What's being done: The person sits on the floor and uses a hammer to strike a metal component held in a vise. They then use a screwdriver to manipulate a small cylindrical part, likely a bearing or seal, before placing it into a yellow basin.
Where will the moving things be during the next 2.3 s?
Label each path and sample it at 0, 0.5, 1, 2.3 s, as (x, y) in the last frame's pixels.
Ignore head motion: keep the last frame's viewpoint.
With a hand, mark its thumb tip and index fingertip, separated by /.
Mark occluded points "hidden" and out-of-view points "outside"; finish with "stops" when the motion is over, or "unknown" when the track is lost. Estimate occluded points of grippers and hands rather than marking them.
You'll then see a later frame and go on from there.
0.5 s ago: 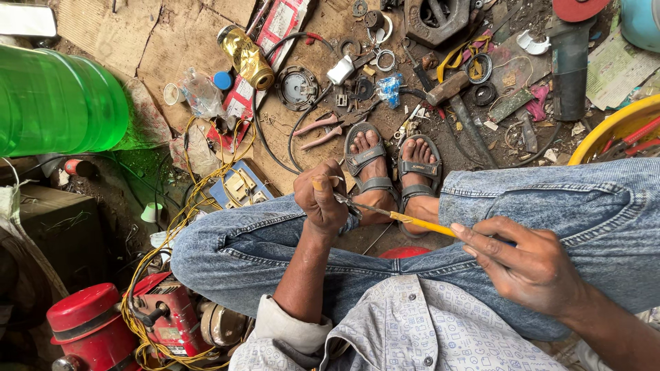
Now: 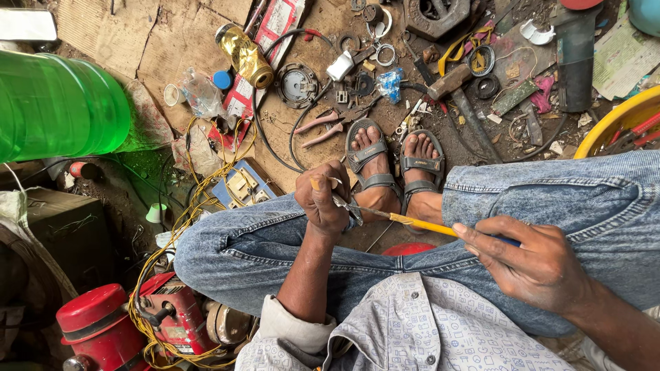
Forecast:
yellow and blue handled screwdriver: (428, 226) (428, 231) (432, 222) (434, 180)
small metal part: (341, 200) (345, 203) (359, 200) (362, 160)
left hand: (318, 177)/(337, 196) (327, 178)/(337, 195) (349, 170)/(352, 184) (350, 148)/(353, 157)
right hand: (473, 253)/(458, 228) (479, 256)/(458, 234) (487, 255)/(459, 229) (478, 213)/(472, 190)

